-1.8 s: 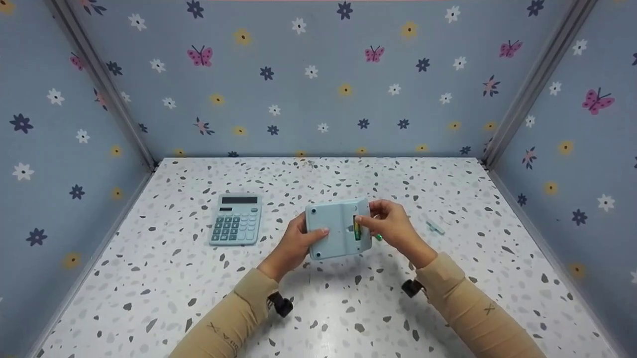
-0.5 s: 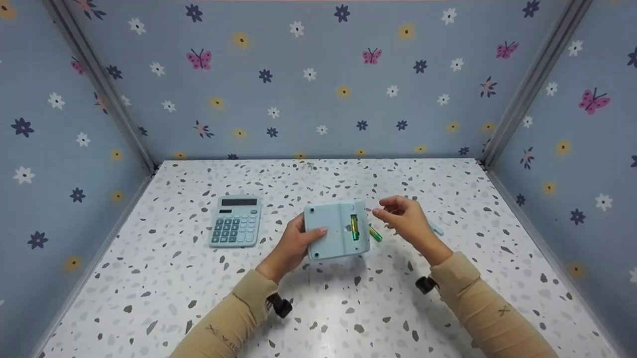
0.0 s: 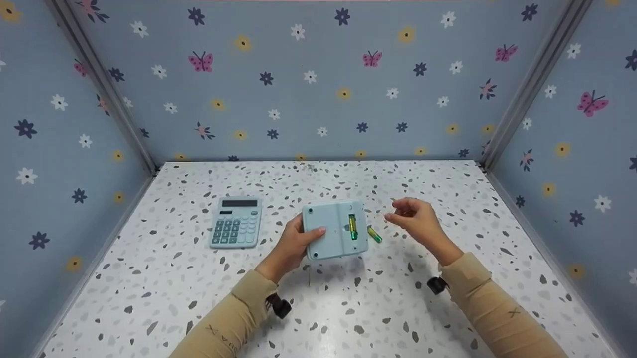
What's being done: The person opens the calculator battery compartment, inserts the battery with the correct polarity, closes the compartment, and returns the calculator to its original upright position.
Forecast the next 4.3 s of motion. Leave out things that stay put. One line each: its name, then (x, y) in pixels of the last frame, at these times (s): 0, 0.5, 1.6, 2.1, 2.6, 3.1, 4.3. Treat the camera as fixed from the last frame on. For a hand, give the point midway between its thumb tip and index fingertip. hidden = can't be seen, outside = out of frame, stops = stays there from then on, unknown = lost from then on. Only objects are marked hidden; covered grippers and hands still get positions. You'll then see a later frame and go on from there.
right hand: (381, 208) (390, 208) (411, 210) (420, 213) (424, 219) (425, 223) (423, 226)

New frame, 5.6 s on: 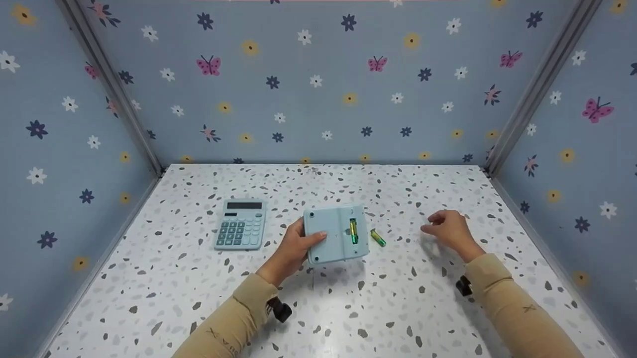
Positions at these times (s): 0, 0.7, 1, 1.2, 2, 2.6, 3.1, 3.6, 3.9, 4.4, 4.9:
light blue battery cover: (429, 225) (415, 223) (411, 224) (407, 224) (392, 227) (383, 227) (375, 229) (368, 228) (365, 228) stops
right hand: (417, 219) (404, 219) (399, 219) (395, 220) (380, 223) (372, 223) (364, 225) (357, 225) stops

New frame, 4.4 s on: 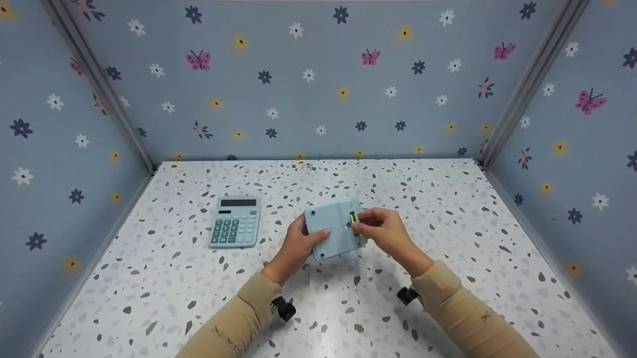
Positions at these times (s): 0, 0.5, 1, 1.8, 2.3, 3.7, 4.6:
light blue calculator: (335, 229) (336, 229) (337, 229) (336, 230) (336, 230) (337, 230) (334, 216)
right hand: (347, 218) (349, 218) (349, 220) (348, 220) (351, 214) (351, 213) (360, 205)

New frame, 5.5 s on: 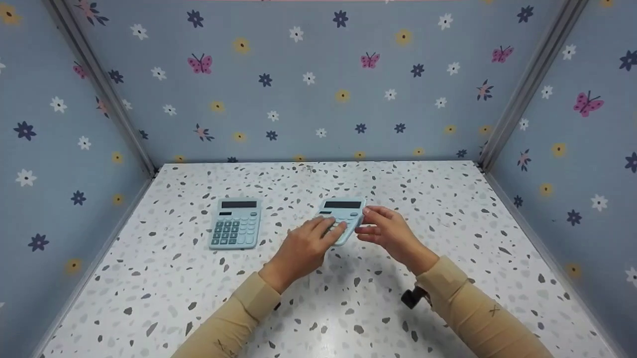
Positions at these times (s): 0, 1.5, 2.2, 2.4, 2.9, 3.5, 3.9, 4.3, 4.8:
light blue calculator: (338, 220) (358, 227) (354, 233) (353, 234) (349, 232) (346, 218) (346, 207) (344, 199) (342, 193)
left hand: (331, 226) (327, 216) (331, 233) (329, 235) (327, 233) (323, 220) (323, 209) (324, 202) (323, 197)
right hand: (355, 205) (368, 204) (364, 209) (362, 209) (365, 215) (366, 201) (364, 191) (363, 184) (360, 181)

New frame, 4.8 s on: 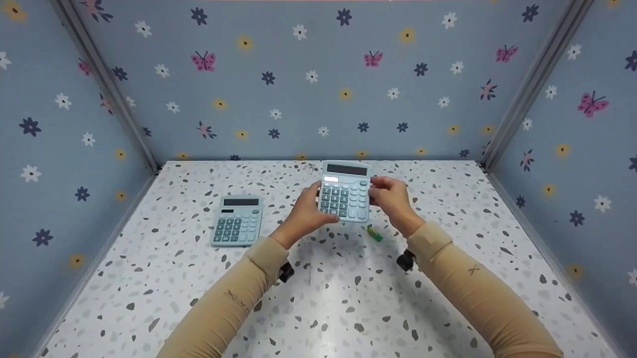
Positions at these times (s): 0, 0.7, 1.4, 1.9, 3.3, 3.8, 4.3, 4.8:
light blue calculator: (344, 192) (340, 198) (335, 204) (331, 210) stops
left hand: (325, 195) (323, 201) (319, 208) (314, 215) (309, 210) (304, 208) (294, 209) (282, 209)
right hand: (362, 180) (355, 187) (349, 195) (344, 200) (340, 199) (333, 200) (324, 208) (314, 213)

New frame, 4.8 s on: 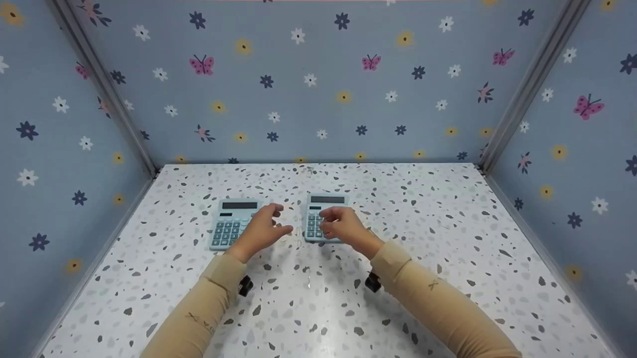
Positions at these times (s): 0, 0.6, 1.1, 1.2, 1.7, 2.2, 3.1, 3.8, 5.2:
light blue calculator: (235, 224) (235, 224) (235, 224) (235, 224) (235, 224) (235, 224) (235, 224) (237, 224) (248, 227)
left hand: (281, 212) (259, 209) (242, 208) (240, 209) (227, 207) (218, 208) (211, 212) (212, 215) (222, 213)
right hand: (313, 216) (301, 222) (290, 223) (288, 224) (276, 226) (268, 223) (255, 221) (250, 220) (265, 222)

